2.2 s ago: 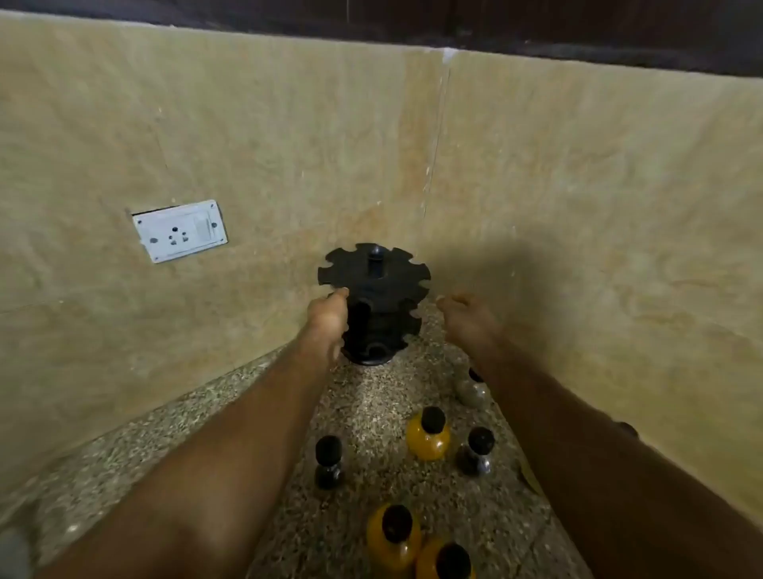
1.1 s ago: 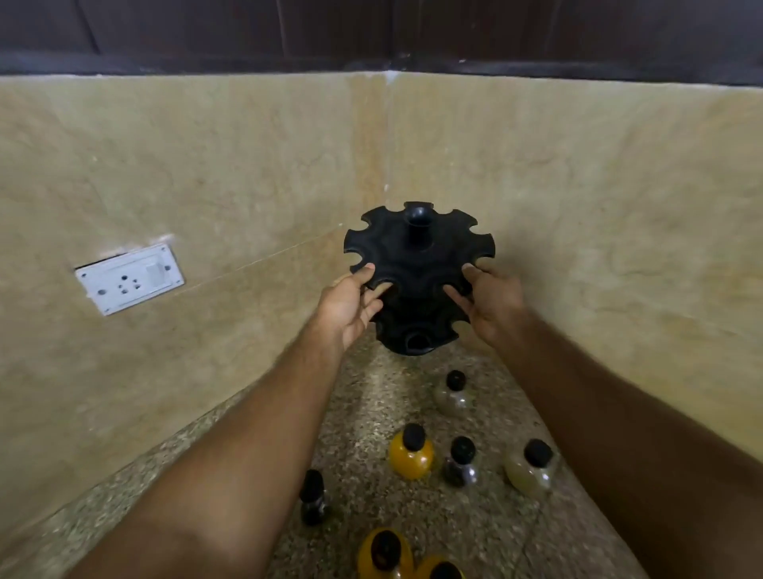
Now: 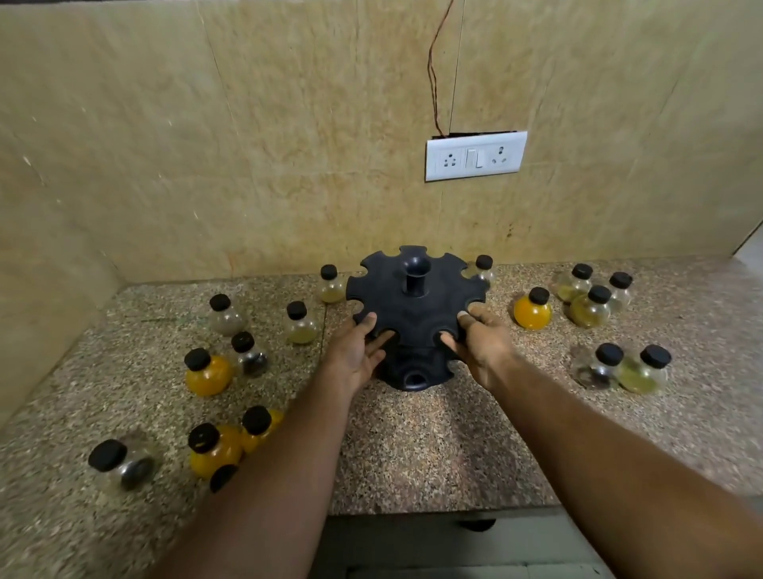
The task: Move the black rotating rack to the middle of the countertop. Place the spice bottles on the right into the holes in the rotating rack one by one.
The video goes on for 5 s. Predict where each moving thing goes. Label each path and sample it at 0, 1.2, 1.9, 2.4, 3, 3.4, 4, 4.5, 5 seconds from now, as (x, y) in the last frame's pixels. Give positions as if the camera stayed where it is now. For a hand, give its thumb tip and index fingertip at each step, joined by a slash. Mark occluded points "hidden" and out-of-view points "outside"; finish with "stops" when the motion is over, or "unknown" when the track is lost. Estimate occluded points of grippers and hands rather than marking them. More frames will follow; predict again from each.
black rotating spice rack: (415, 313) (428, 303) (428, 303) (421, 307) (418, 302) (408, 307) stops
clear bottle of dark spice: (598, 367) (631, 348) (545, 339) (487, 360) (475, 354) (450, 364) stops
pale yellow spice bottle: (643, 371) (643, 371) (643, 371) (643, 371) (643, 371) (643, 371) (647, 369) (613, 346) (517, 334)
left hand: (378, 315)/(379, 308) (575, 419)/(546, 365) (468, 349)/(477, 356) (440, 367)/(459, 369) (442, 359)/(456, 368) (508, 387)/(513, 395) (618, 421)/(583, 375) (521, 326)/(525, 325) (461, 345)/(478, 347)
right hand: (458, 315)/(457, 307) (602, 357)/(619, 336) (524, 352)/(518, 330) (478, 372)/(464, 346) (457, 359)/(458, 336) (520, 369)/(524, 355) (648, 369)/(669, 349) (604, 344)/(611, 329) (505, 342)/(503, 321)

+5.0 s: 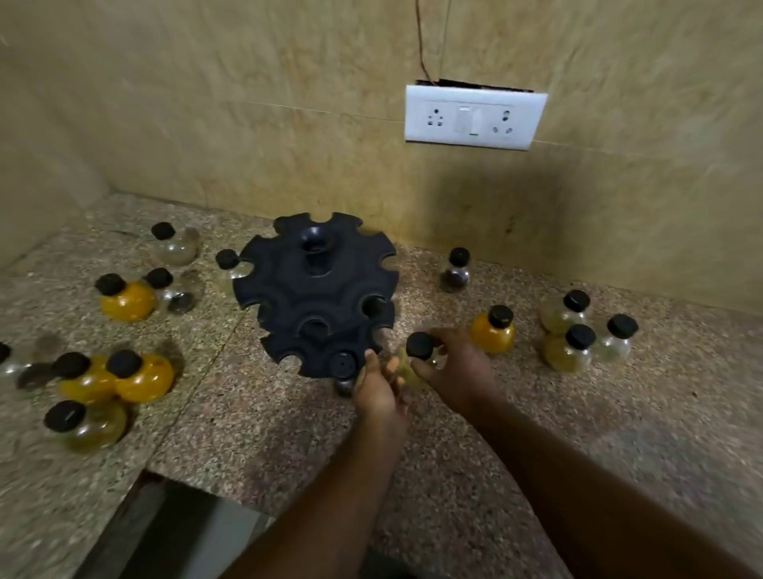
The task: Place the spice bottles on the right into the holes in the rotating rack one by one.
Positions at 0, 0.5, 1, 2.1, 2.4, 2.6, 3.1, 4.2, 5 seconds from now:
pale yellow spice bottle: (417, 361) (371, 361) (377, 359) (327, 378) stops
orange spice bottle: (492, 331) (492, 331) (492, 331) (478, 323) (429, 341) (394, 363) (383, 362) (326, 383) (326, 383)
olive yellow spice bottle: (569, 349) (569, 349) (569, 349) (569, 349) (569, 349) (569, 349) (569, 349) (569, 349) (549, 348)
left hand: (371, 348)/(397, 355) (344, 362)/(361, 374) (370, 372)/(385, 380) (449, 320)/(416, 322) (378, 343)/(394, 350) (363, 358)/(377, 362) (351, 358)/(368, 371) (523, 390)/(501, 342) (516, 368)/(504, 338)
right hand: (412, 363)/(426, 336) (363, 364)/(372, 333) (387, 359)/(399, 325) (476, 321)/(485, 300) (432, 346)/(429, 316) (398, 370)/(393, 337) (373, 354)/(377, 323) (541, 361)/(576, 345) (546, 343)/(568, 331)

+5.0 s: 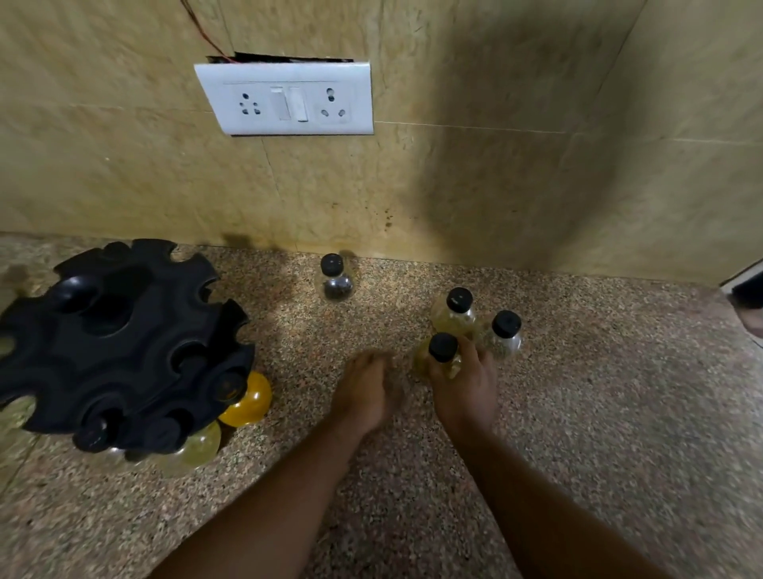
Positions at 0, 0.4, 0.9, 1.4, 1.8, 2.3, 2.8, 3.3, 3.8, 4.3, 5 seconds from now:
black rotating spice rack: (119, 344) (119, 344) (124, 349) (120, 351) (147, 336) (121, 349) (121, 349) (121, 349) (135, 343) (137, 344) (145, 339)
olive yellow spice bottle: (438, 357) (362, 355) (261, 391) (230, 402) (241, 395) (212, 420) stops
pale yellow spice bottle: (455, 313) (455, 313) (455, 313) (455, 313) (455, 313) (455, 313) (453, 308) (442, 312) (330, 356) (245, 403) (242, 401)
left hand: (403, 386)/(392, 351) (282, 349)/(286, 349) (211, 407)/(241, 399) (171, 433)/(204, 433) (202, 428)/(228, 430) (369, 390)/(371, 381) (426, 396)/(409, 328) (425, 375)/(403, 327) (256, 357)/(285, 360) (193, 421)/(222, 416) (187, 432)/(214, 434)
right hand: (426, 358)/(452, 339) (349, 363)/(361, 339) (247, 413)/(245, 377) (205, 419)/(211, 377) (217, 412)/(232, 369) (386, 365)/(414, 332) (436, 308)/(474, 289) (437, 307)/(460, 292) (322, 369)/(327, 337) (232, 419)/(227, 379) (206, 416)/(221, 377)

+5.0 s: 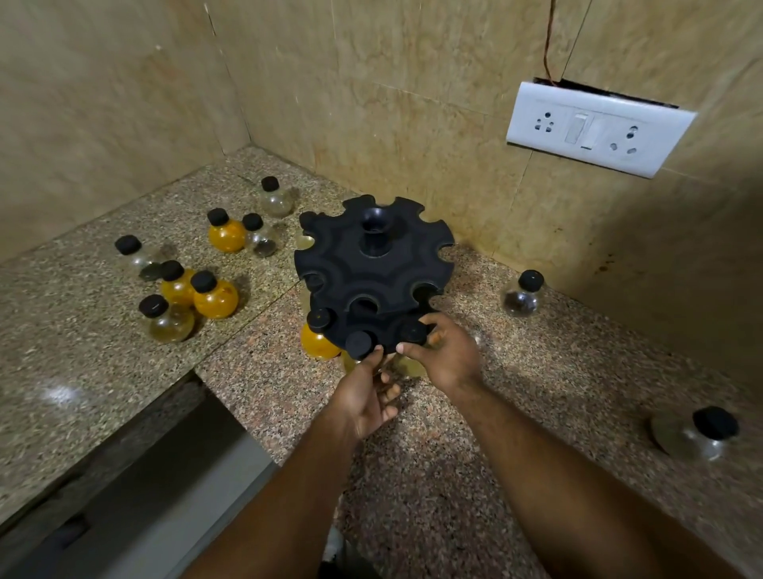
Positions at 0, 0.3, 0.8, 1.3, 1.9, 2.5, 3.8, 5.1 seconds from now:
clear spice bottle: (694, 433) (694, 433) (694, 433) (690, 433) (641, 407) (490, 344) (404, 350) (404, 350)
clear bottle of dark spice: (523, 294) (523, 294) (523, 294) (523, 294) (523, 294) (523, 294) (523, 294) (541, 333)
left hand: (382, 348)/(398, 361) (430, 368)/(442, 386) (587, 405)/(581, 389) (632, 484)/(630, 401) (567, 360)/(548, 348) (435, 321)/(452, 334) (426, 385)/(437, 394) (559, 332)/(554, 298)
right hand: (399, 345)/(418, 323) (430, 349)/(449, 327) (608, 403)/(634, 406) (695, 426)/(755, 430) (635, 397)/(672, 390) (481, 349)/(500, 322) (423, 350)/(458, 312) (539, 336)/(563, 317)

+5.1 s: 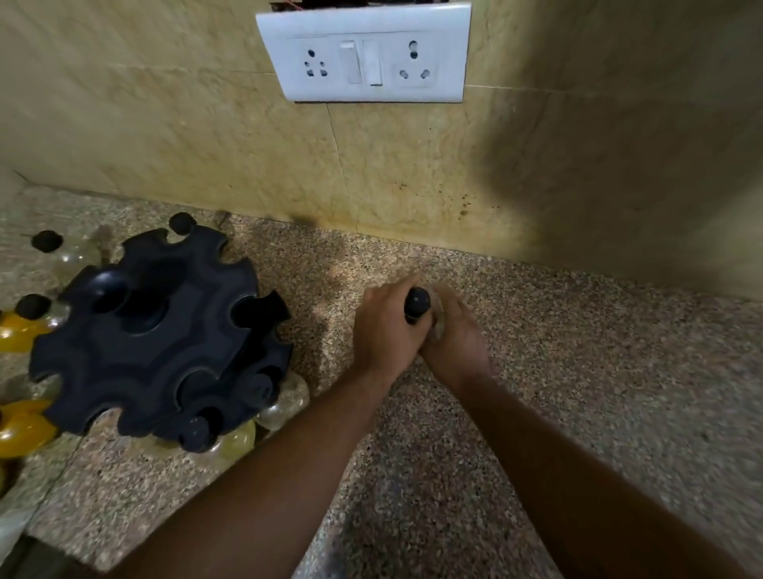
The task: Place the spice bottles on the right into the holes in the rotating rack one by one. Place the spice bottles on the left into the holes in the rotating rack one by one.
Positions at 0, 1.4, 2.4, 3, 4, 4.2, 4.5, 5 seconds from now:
black rotating spice rack: (161, 334) (174, 339) (257, 302) (257, 302) (257, 302) (257, 302) (251, 302) (245, 301)
clear bottle of dark spice: (421, 310) (258, 405) (214, 391) stops
orange spice bottle: (21, 427) (21, 427) (21, 427) (11, 429) (168, 438) (233, 452) (276, 434) (263, 414)
left hand: (432, 310)/(415, 272) (191, 441)/(208, 458) (158, 432)/(161, 425) (3, 452)/outside (142, 457)/(144, 416) (176, 418)/(183, 439) (222, 398)/(231, 416) (224, 396)/(221, 422)
right hand: (416, 319)/(436, 285) (222, 437)/(237, 382) (191, 479)/(197, 443) (66, 508)/(108, 430) (150, 454)/(160, 417) (196, 461)/(230, 424) (253, 439)/(285, 399) (245, 410)/(281, 374)

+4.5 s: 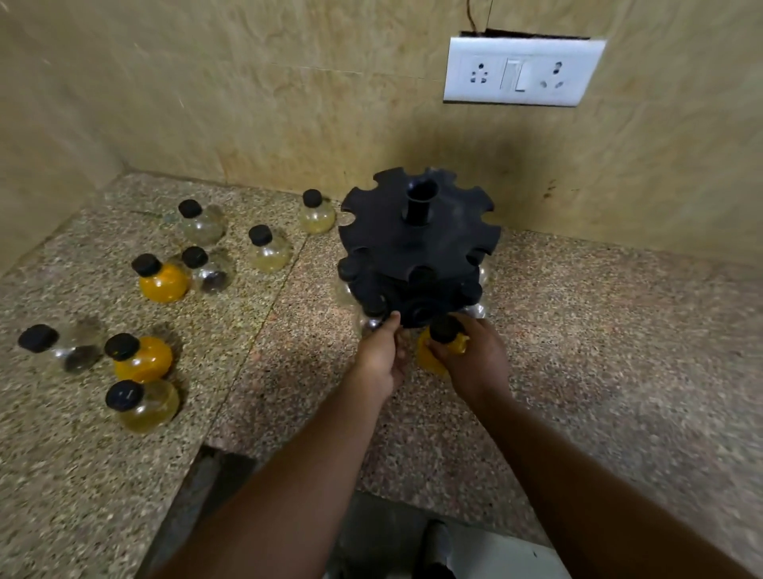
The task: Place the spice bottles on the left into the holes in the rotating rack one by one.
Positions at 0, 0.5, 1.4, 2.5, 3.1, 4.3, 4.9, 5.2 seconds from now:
black rotating spice rack: (417, 245) (419, 241) (415, 243) (415, 243) (429, 235) (444, 244) stops
orange spice bottle: (441, 345) (427, 331) (416, 333) stops
amber spice bottle: (144, 404) (144, 404) (144, 404) (233, 364) (355, 290) (348, 266) stops
left hand: (399, 316)/(407, 329) (401, 314)/(409, 329) (225, 412)/(208, 422) (238, 366)/(225, 350) (364, 290)/(349, 259) (270, 314)/(262, 302) (128, 366)/(81, 365) (129, 351)/(116, 332)
right hand: (431, 344)/(450, 316) (417, 326)/(440, 300) (246, 422)/(272, 378) (268, 355)/(292, 335) (406, 266)/(398, 274) (322, 303)/(312, 321) (186, 407)/(222, 359) (172, 419)/(215, 362)

